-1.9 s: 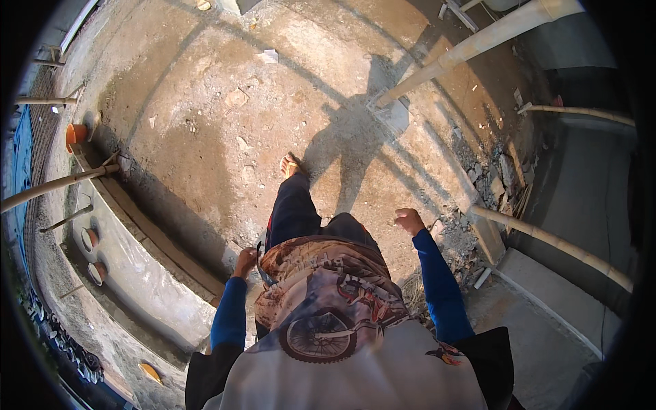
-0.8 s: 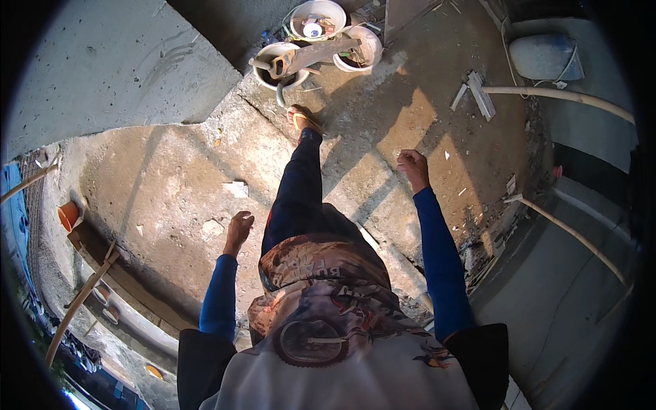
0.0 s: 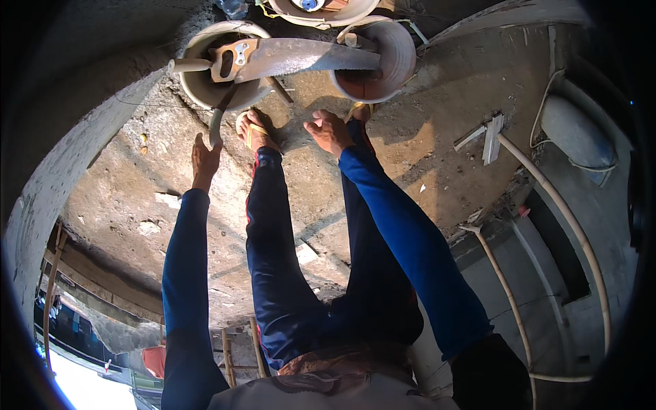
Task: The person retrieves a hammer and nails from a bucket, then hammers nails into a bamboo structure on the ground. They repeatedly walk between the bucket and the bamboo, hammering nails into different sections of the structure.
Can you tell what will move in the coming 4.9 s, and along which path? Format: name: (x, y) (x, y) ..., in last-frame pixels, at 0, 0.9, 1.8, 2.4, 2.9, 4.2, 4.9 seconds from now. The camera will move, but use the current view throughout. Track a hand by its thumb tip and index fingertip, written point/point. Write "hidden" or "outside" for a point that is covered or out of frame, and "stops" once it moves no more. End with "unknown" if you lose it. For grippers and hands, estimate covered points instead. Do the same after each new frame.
hand saw with wooden handle: (292, 57) (292, 57) (325, 76) outside outside stops
machete with curved handle: (219, 113) (277, 145) (267, 109) stops
trowel with wooden handle: (193, 66) (193, 66) (193, 66) (222, 73) (242, 91) (250, 95) (233, 97)
left hand: (221, 140)/(204, 134) (304, 172)/(292, 175) (251, 138)/(235, 128) (235, 70)/(225, 72) (289, 119)/(263, 94) (289, 126)/(263, 100) (229, 112)/(236, 108)
right hand: (303, 124)/(315, 116) (349, 100)/(350, 103) (370, 59)/(386, 64) outside (279, 23)/(278, 20) (246, 46)/(246, 45) (236, 87)/(240, 89)

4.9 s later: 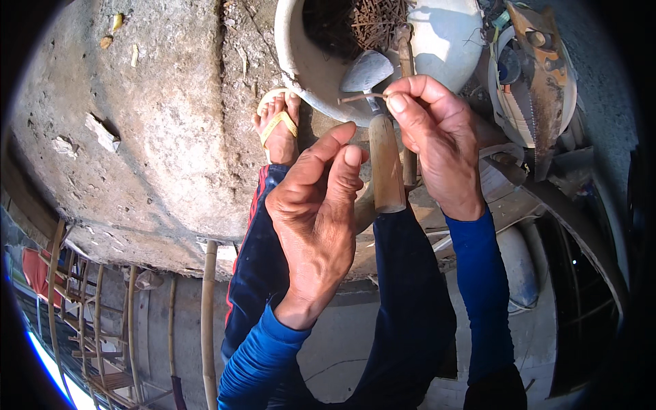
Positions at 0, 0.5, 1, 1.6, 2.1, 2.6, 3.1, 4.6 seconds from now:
rusty nail: (363, 97) (290, 143) (343, 153) (347, 153) (353, 155) (345, 148) (334, 139) (327, 143)
left hand: (356, 147)/(354, 131) (305, 140)/(325, 146) (351, 156)/(350, 141) (364, 165)/(360, 151) (369, 167)/(365, 150) (363, 163)/(358, 141) (357, 151)/(348, 129) (347, 146)/(346, 138)
right hand: (392, 98)/(384, 99) (401, 23)/(404, 19) (398, 22)/(402, 25) (378, 14)/(385, 10) (374, 9)/(388, 3) (390, 54)/(391, 41) (363, 148)/(358, 141) outside

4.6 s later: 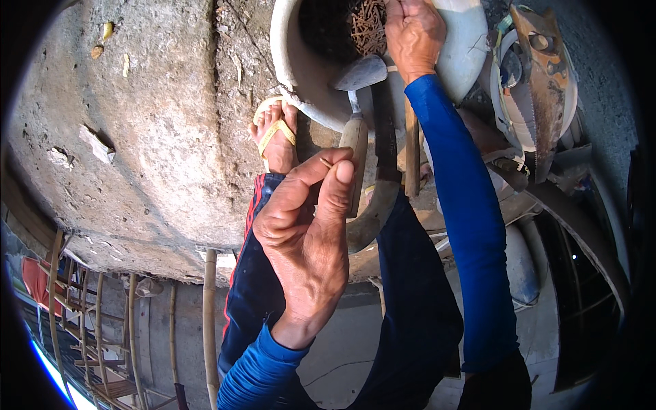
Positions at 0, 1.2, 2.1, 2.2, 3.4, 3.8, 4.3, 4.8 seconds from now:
rusty nail: (326, 163) (323, 166) (320, 160) (330, 156) (325, 171) (328, 170) (353, 180) (349, 179)
rusty nail: hidden hidden (392, 47) (392, 86) hidden hidden hidden hidden
left hand: (347, 167)/(345, 156) (344, 171)/(342, 157) (338, 169)/(333, 145) (344, 164)/(338, 137) (340, 189)/(315, 146) (347, 187)/(323, 146) (364, 198)/(350, 160) (367, 195)/(348, 155)
right hand: (397, 1)/outside (395, 7)/(393, 7) (424, 49)/(418, 43) (429, 80)/(424, 69) (396, 30)/(395, 24) (375, 29)/(373, 22) (386, 28)/(396, 34) (404, 55)/(404, 53)

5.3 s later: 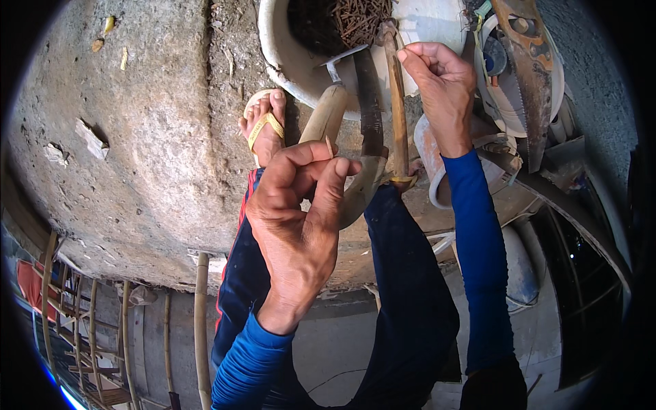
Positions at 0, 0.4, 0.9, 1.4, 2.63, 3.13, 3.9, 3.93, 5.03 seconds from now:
hammer with wooden handle: (397, 102) (397, 102) (397, 102) (397, 102) (360, 321) (252, 97) (239, 95) (239, 95) (216, 93)
rusty nail: (401, 44) (392, 78) (397, 194) (398, 286) hidden (185, 101) stops
left hand: (347, 166)/(332, 148) (343, 158)/(334, 150) (386, 193)/(386, 174) (386, 297)/(384, 291) (218, 203)/(218, 199) (186, 107)/(182, 106) (200, 119)/(190, 112) (200, 119)/(190, 112) (199, 119)/(186, 109)
right hand: (402, 53)/(404, 49) (389, 93)/(398, 90) (401, 201)/(410, 199) (449, 214)/(445, 211) (365, 284)/(362, 263) (283, 136)/(285, 127) (263, 125)/(263, 103) (263, 124)/(263, 102) (247, 126)/(229, 104)

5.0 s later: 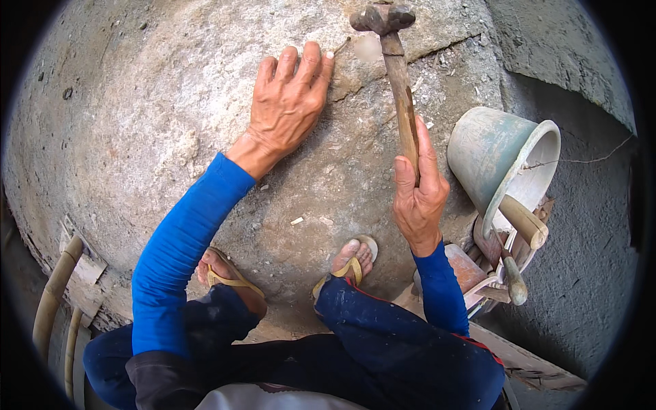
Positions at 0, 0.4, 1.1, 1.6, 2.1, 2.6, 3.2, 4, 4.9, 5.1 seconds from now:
hammer with wooden handle: (402, 92) (429, 93) (420, 85) (408, 76) (396, 87) (421, 95) (435, 100) (416, 83) (444, 69) (411, 75)
rusty nail: (341, 46) (341, 44) (341, 46) (341, 44) (348, 45) hidden hidden (306, 44) stops
left hand: (313, 80)/(327, 56) (310, 83)/(326, 55) (310, 84)/(327, 56) (313, 85)/(331, 57) (322, 85)/(344, 56) (344, 44)/(351, 38) (377, 10)/(363, 4) (375, 69)/(365, 32) stops
right hand: (398, 155)/(419, 120) (409, 163)/(433, 125) (410, 152)/(429, 119) (406, 147)/(423, 111) (401, 145)/(413, 113) (416, 153)/(429, 125) (421, 154)/(431, 132) (414, 134)/(425, 108) (431, 125)/(450, 96) (414, 125)/(427, 97)

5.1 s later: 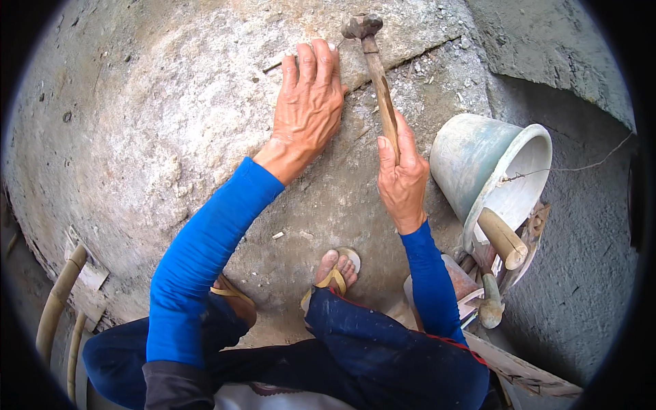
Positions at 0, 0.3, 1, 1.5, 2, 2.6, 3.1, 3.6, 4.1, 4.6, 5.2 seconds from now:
hammer with wooden handle: (380, 87) (378, 92) (375, 88) (399, 81) (384, 89) (397, 87) (384, 87) (374, 90) (395, 78) (384, 86) (383, 93)
left hand: (341, 87)/(328, 50) (339, 85)/(327, 48) (334, 85)/(324, 49) (334, 84)/(322, 47) (337, 86)/(325, 48) (337, 84)/(325, 46) (344, 83)/(338, 53) (342, 82)/(338, 54) (341, 81)/(338, 53) (343, 82)/(342, 54) (341, 86)/(335, 57)

